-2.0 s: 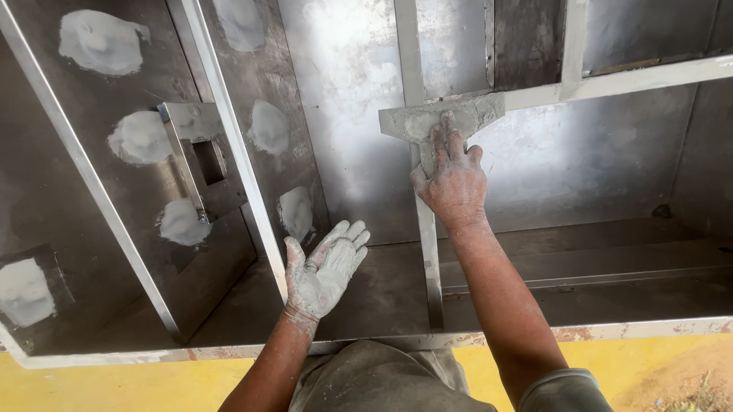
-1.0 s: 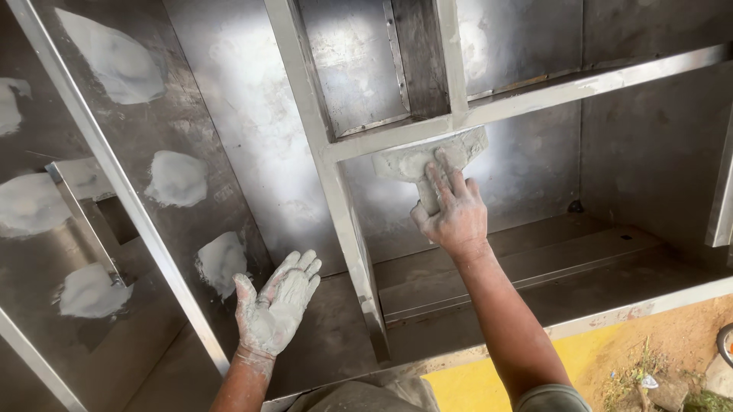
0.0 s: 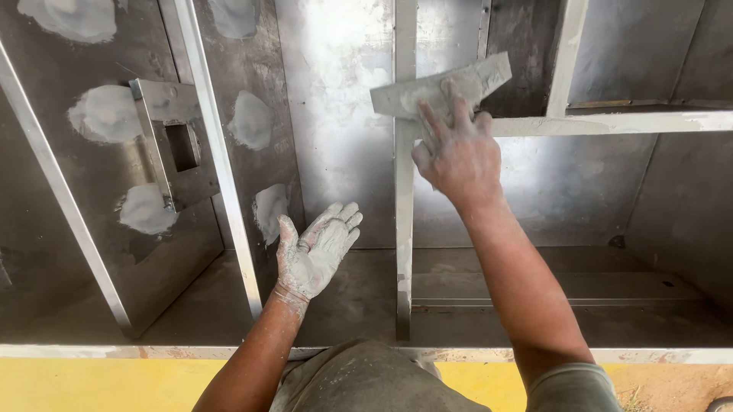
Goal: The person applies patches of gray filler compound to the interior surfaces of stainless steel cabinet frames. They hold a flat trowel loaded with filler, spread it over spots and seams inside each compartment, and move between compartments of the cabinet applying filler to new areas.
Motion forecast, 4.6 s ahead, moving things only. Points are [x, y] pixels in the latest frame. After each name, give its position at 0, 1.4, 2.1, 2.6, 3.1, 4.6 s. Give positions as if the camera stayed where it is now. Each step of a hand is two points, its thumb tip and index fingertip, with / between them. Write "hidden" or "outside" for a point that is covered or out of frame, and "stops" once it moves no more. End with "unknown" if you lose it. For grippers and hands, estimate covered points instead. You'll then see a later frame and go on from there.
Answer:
T-shaped flat filler trowel: [441, 97] [489, 136] [536, 187] [585, 138] outside [480, 115]
left hand: [269, 187]/[353, 178] [284, 181]/[364, 180] [367, 184]/[441, 196] [386, 185]/[455, 198] [335, 179]/[410, 188] [252, 176]/[317, 159]
right hand: [418, 145]/[420, 98] [470, 186]/[483, 146] [525, 215]/[538, 176] [560, 188]/[575, 146] [725, 158]/outside [455, 136]/[494, 115]

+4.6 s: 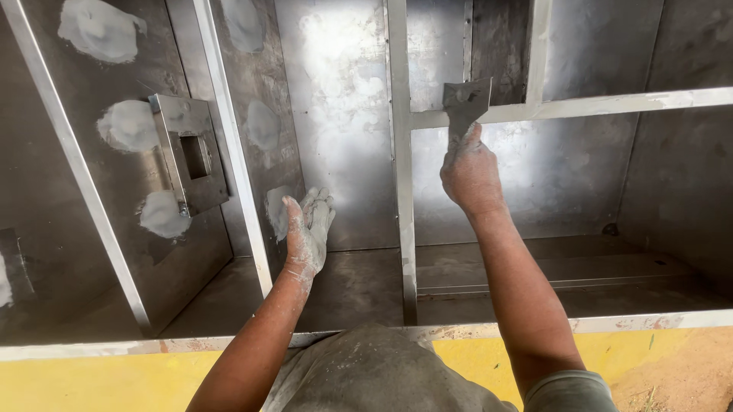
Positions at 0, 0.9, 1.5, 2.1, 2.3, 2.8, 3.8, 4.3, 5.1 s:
T-shaped flat filler trowel: [465, 105] [506, 100] [362, 258] [381, 273] [371, 311] [357, 213] [334, 243] [348, 239] [336, 247]
left hand: [271, 162]/[323, 153] [235, 170]/[294, 165] [235, 159]/[279, 138] [337, 280]/[387, 232] [354, 239]/[362, 181] [375, 269]/[367, 247] [360, 279]/[355, 263] [372, 275]/[365, 257] [355, 289]/[350, 273]
right hand: [444, 124]/[478, 106] [475, 88]/[465, 77] [344, 276]/[360, 237] [407, 317]/[369, 272] [409, 325]/[356, 298] [430, 210]/[414, 143] [417, 106]/[446, 49] [431, 164]/[437, 97] [433, 164]/[404, 130]

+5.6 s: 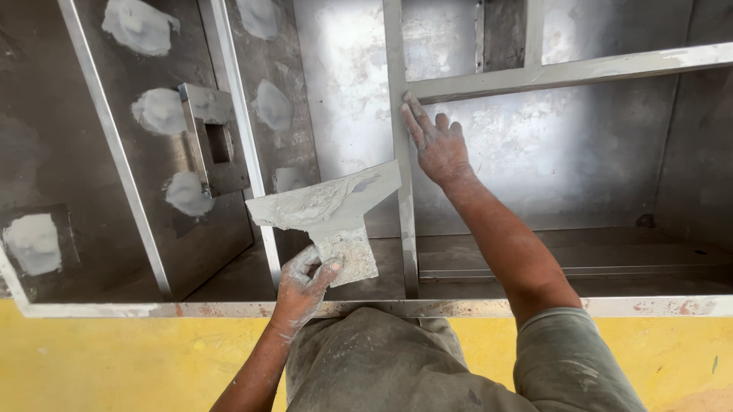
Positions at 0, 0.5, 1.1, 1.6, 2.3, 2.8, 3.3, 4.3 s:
T-shaped flat filler trowel: [332, 215] [413, 274] [399, 287] [338, 253] [369, 217] [397, 206] [414, 194] [407, 223]
left hand: [345, 258]/[346, 244] [367, 310]/[385, 291] [369, 341]/[378, 306] [327, 293]/[333, 273] [352, 262]/[361, 248] [383, 245]/[389, 235] [411, 229]/[412, 216] [390, 276]/[396, 256]
right hand: [430, 136]/[401, 97] [474, 303]/[560, 233] [452, 275]/[456, 233] [530, 72]/[607, 27] [428, 121]/[465, 61] [569, 55]/[619, 8] outside [535, 38]/[563, 39]

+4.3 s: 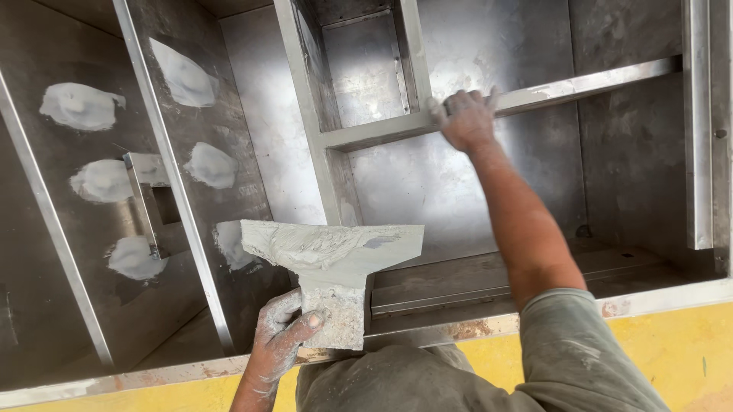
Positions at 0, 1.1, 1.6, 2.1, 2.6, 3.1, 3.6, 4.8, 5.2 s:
T-shaped flat filler trowel: [332, 264] outside outside outside outside outside outside outside outside
left hand: [316, 318]/[326, 297] outside [731, 410]/[713, 398] outside outside outside outside outside outside
right hand: [423, 90]/[454, 88] outside outside outside outside outside outside outside outside

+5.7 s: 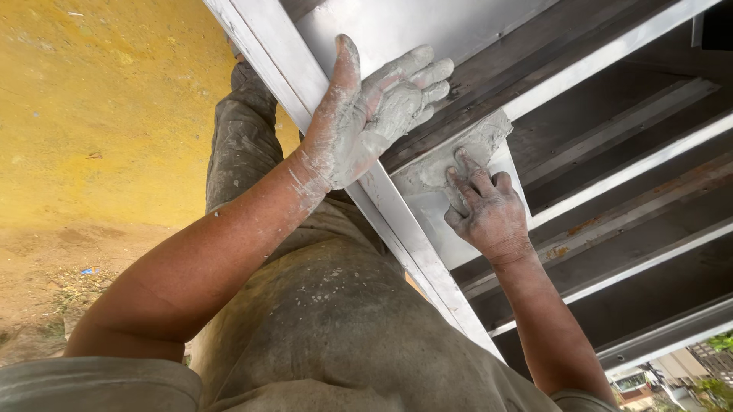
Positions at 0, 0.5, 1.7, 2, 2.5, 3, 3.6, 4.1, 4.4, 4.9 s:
T-shaped flat filler trowel: [456, 162] [497, 165] [458, 166] [478, 220] [496, 170] [529, 136] [558, 133] outside [528, 113] [513, 165]
left hand: [337, 45]/[428, 53] [385, 55]/[465, 72] [373, 27]/[473, 55] [381, 25]/[479, 53] [382, 22]/[475, 57] [376, 23]/[473, 56] [376, 28]/[470, 61] [387, 17]/[464, 52] outside outside
right hand: [455, 209]/[452, 177] [494, 207]/[492, 170] [458, 212]/[455, 180] [466, 263]/[464, 221] [496, 219]/[491, 182] [522, 188]/[522, 147] [555, 181]/[552, 139] [693, 38]/outside [510, 154]/[537, 136] [468, 197]/[488, 174]

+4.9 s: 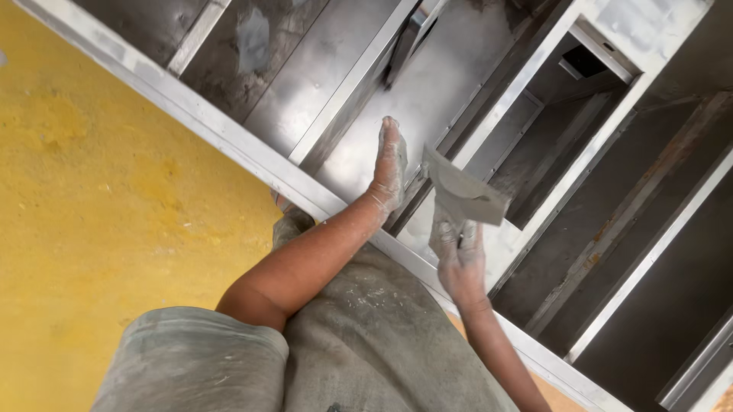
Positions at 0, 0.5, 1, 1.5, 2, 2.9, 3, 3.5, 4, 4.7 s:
T-shaped flat filler trowel: [460, 198] [509, 223] [553, 146] [571, 47] [597, 38] [652, 37] [654, 21] [615, 2] [552, 91] [636, 7]
left hand: [387, 121]/[392, 120] [497, 122]/[500, 119] [431, 72]/[446, 108] [448, 71]/[476, 105] [468, 61]/[494, 91] [465, 58]/[495, 86] [466, 55]/[497, 81] [465, 53]/[496, 76] [457, 45]/[489, 60] [453, 47]/[482, 65]
right hand: [442, 229]/[449, 210] [509, 244]/[495, 213] [552, 174]/[556, 135] [580, 82]/[567, 56] [606, 75]/[593, 45] [654, 67]/[643, 40] [649, 47]/[653, 22] [639, 33]/[614, 32] [569, 112]/[563, 107] [614, 35]/[627, 36]

